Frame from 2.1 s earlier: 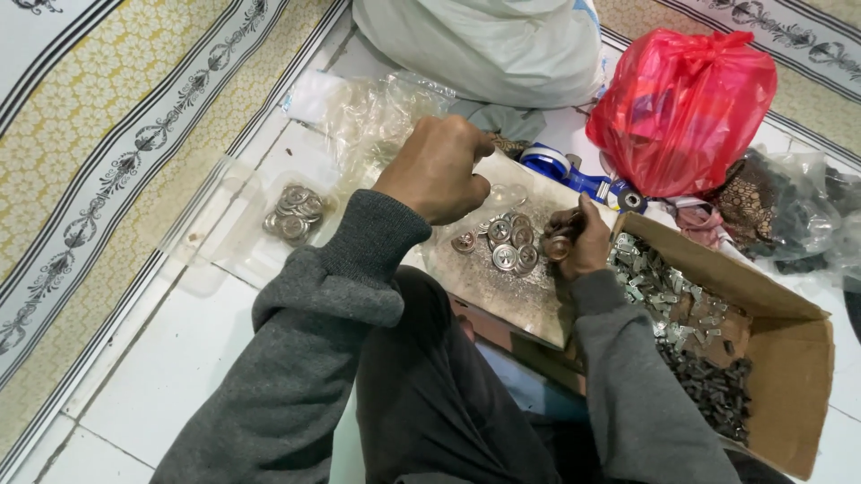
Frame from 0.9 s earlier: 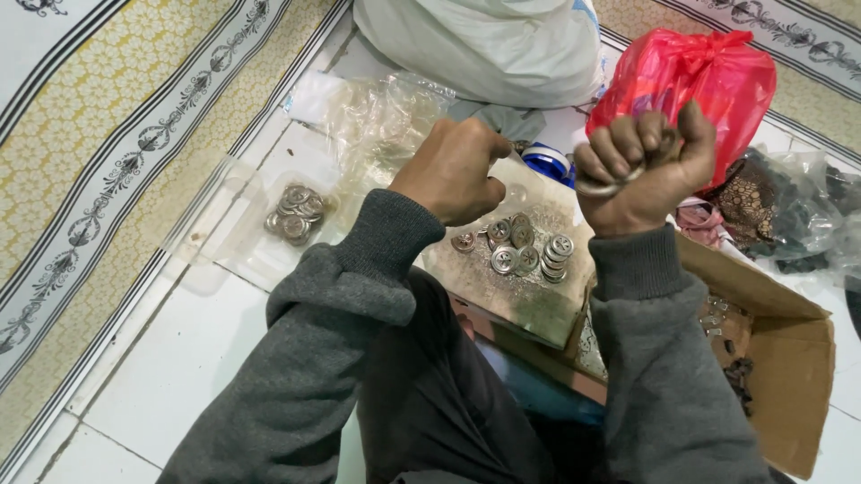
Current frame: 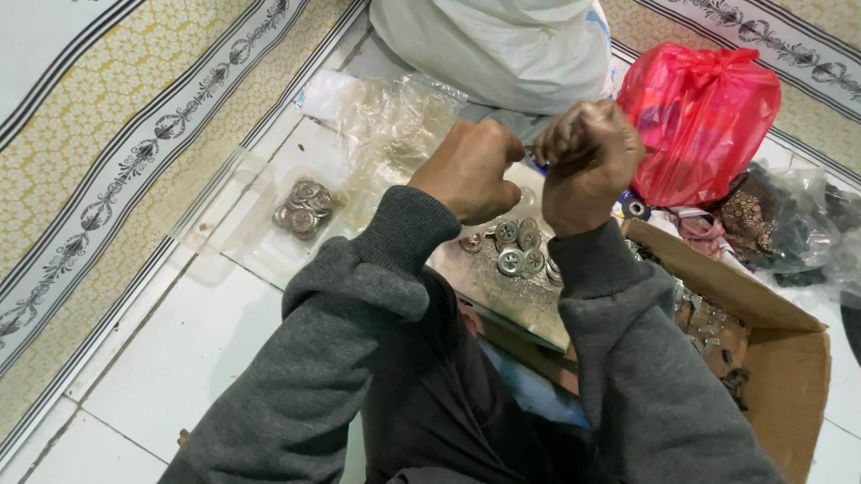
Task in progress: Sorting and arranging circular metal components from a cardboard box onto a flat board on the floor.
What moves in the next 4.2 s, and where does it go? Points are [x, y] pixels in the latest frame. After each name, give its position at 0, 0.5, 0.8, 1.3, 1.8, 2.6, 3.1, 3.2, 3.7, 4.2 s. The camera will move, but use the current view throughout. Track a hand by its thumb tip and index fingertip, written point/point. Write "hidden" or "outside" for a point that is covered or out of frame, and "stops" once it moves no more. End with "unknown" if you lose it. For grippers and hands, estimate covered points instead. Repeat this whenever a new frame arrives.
small clear plastic bag: [522, 192] [504, 198] [505, 194] [511, 196] [513, 196] [513, 196] [514, 190] [515, 190] [479, 196] [441, 189]
handful of metal discs: hidden hidden [518, 237] [536, 232] [562, 239] [544, 168] [541, 166] [537, 171] hidden hidden
left hand: [508, 187]/[518, 157] [490, 178]/[508, 145] [492, 183]/[511, 148] [494, 184]/[511, 155] [493, 186]/[513, 152] [497, 195]/[511, 154] [502, 190]/[519, 156] [500, 191]/[518, 158] [474, 175]/[488, 143] [427, 163]/[442, 132]
right hand: [597, 108]/[592, 139] [535, 247]/[585, 220] [488, 243]/[517, 220] [544, 216]/[542, 208] [590, 206]/[572, 232] [576, 103]/[578, 134] [555, 109]/[568, 147] [559, 111]/[567, 145] [622, 145]/[601, 157] [482, 257]/[534, 201]

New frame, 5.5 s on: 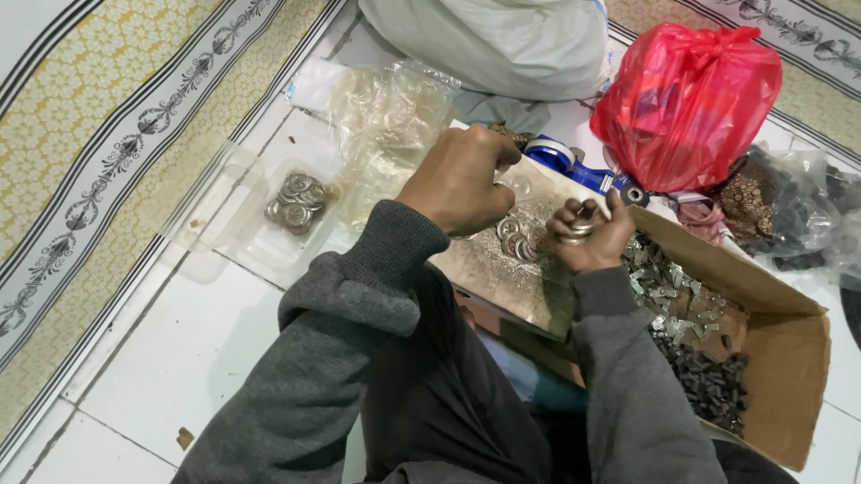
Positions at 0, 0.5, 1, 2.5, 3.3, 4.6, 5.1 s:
small clear plastic bag: [511, 195] [519, 190] [521, 190] [488, 166] [525, 185] stops
handful of metal discs: [579, 229] [558, 174] hidden hidden hidden hidden hidden
handful of metal discs: hidden hidden hidden [500, 230] [542, 211] [558, 160] [549, 151]
left hand: [497, 190]/[516, 159] [503, 198]/[520, 159] [502, 197]/[518, 155] [467, 149]/[482, 114] [512, 168]/[518, 135] [526, 190]/[524, 143] [528, 193]/[525, 144]
right hand: [618, 190]/[598, 207] [595, 127]/[592, 148] [574, 134]/[578, 140] [492, 224]/[495, 217] [544, 191]/[546, 190] [529, 177]/[525, 147] [540, 150]/[533, 129]

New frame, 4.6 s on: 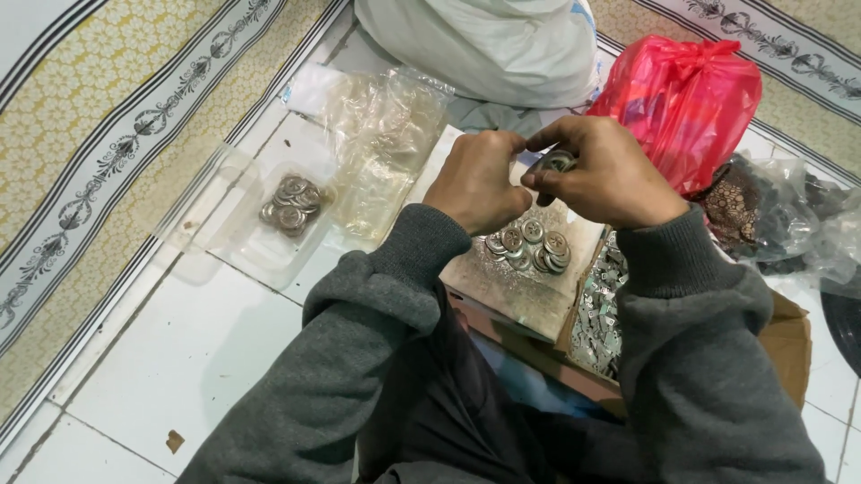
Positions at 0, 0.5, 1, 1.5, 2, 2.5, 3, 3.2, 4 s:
small clear plastic bag: [522, 186] [522, 183] [524, 185] [524, 186] [496, 183] [493, 173] [510, 180] [513, 181] [529, 196]
handful of metal discs: [556, 164] [546, 155] [541, 147] [532, 167] hidden hidden hidden hidden hidden
handful of metal discs: hidden hidden hidden hidden [542, 247] [503, 234] [539, 226] [554, 222] [609, 152]
left hand: [524, 192]/[522, 146] [526, 195]/[523, 147] [519, 193]/[516, 147] [526, 191]/[523, 155] [496, 170]/[494, 126] [485, 168]/[485, 124] [497, 183]/[500, 137] [500, 183]/[505, 137] [510, 197]/[516, 150]
right hand: [527, 180]/[523, 151] [537, 153]/[530, 133] [547, 153]/[537, 129] [531, 173]/[527, 157] [570, 190]/[593, 169] [477, 232]/[510, 208] [542, 206]/[534, 208] [585, 196]/[562, 204] [659, 103]/[638, 113]

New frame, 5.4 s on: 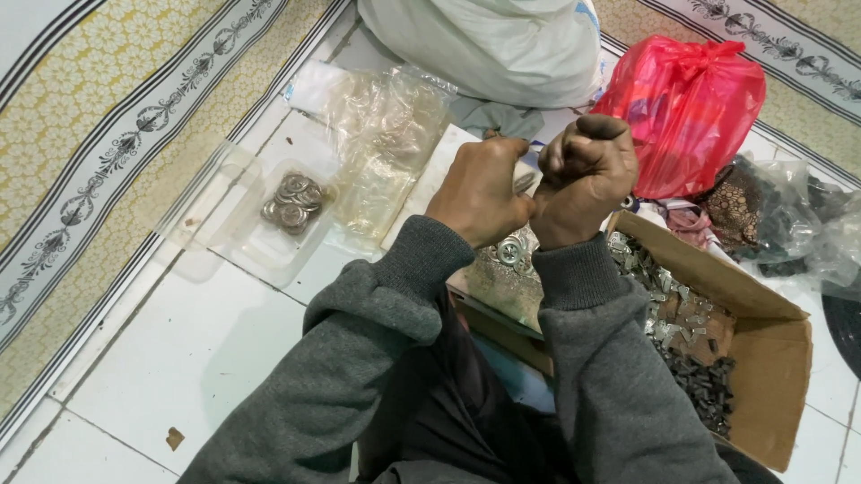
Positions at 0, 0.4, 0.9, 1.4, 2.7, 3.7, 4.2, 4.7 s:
small clear plastic bag: [526, 188] [526, 189] [525, 190] [495, 176] [500, 170] [521, 190] stops
handful of metal discs: hidden hidden hidden hidden [494, 221] [553, 231] [579, 198] [543, 157]
left hand: [524, 198]/[524, 150] [524, 199]/[522, 148] [523, 198]/[522, 148] [486, 166]/[486, 120] [481, 152]/[488, 127] [493, 173]/[508, 145] [498, 180]/[514, 145] [507, 186]/[513, 145]
right hand: [582, 141]/[590, 124] [569, 149]/[577, 114] [596, 140]/[561, 96] [515, 160]/[516, 122] [468, 230]/[498, 185] [604, 195]/[572, 220] [602, 171]/[595, 169] [576, 123]/[572, 115]

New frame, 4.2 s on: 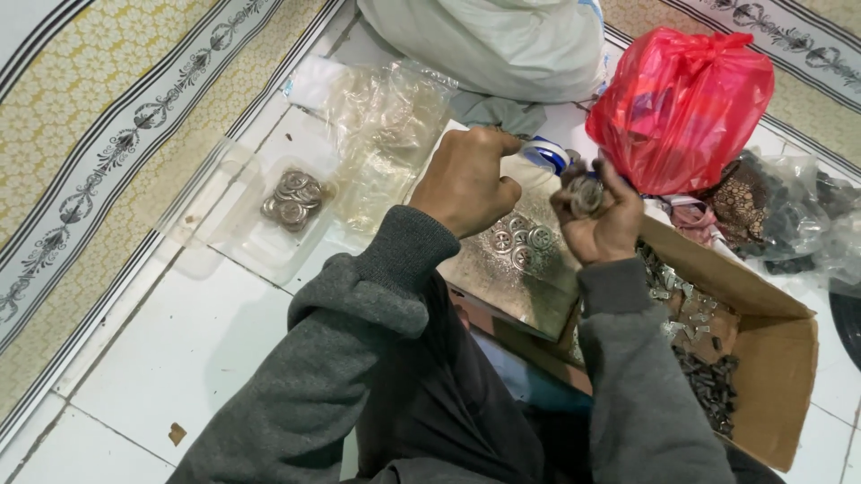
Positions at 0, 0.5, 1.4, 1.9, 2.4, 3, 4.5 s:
handful of metal discs: [584, 195] [545, 153] [542, 159] [524, 158] hidden hidden hidden
handful of metal discs: [522, 243] [522, 243] [522, 243] [522, 243] [522, 243] [522, 243] [567, 228]
left hand: [499, 177]/[515, 142] [509, 183]/[515, 141] [510, 180]/[512, 137] [510, 177]/[511, 135] [506, 176]/[506, 132] [479, 155]/[487, 137] [490, 167]/[509, 146]
right hand: [607, 167]/[599, 165] [580, 118]/[575, 110] [568, 147]/[562, 131] [573, 154]/[557, 138] [537, 167]/[557, 123] [550, 159]/[555, 141] [598, 190]/[572, 201]

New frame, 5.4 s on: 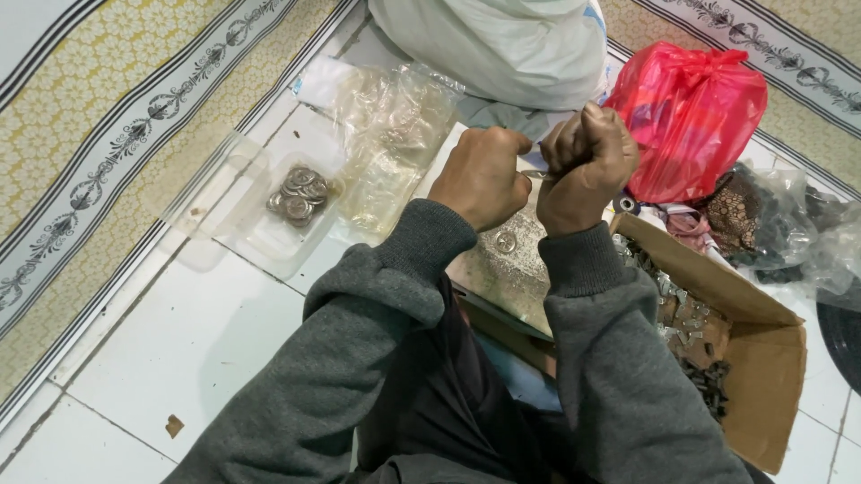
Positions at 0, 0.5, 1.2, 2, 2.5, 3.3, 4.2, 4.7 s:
small clear plastic bag: [529, 186] [525, 184] [518, 195] [520, 196] [522, 197] [526, 196] [537, 199] [544, 221]
single metal disc: [504, 242] [504, 242] [506, 244] [508, 246] [507, 245] [537, 167] hidden hidden
left hand: [517, 172]/[522, 140] [514, 168]/[520, 138] [507, 171]/[514, 140] [509, 173]/[518, 142] [510, 174]/[519, 144] [513, 176]/[521, 142] [504, 158]/[503, 170] [559, 182]/[550, 171]
right hand: [596, 106]/[595, 147] [590, 149]/[578, 165] [505, 255]/[509, 240] [508, 255]/[512, 244] [500, 257]/[511, 236] [549, 170]/[567, 145] [594, 193]/[599, 153] [578, 209]/[581, 206]

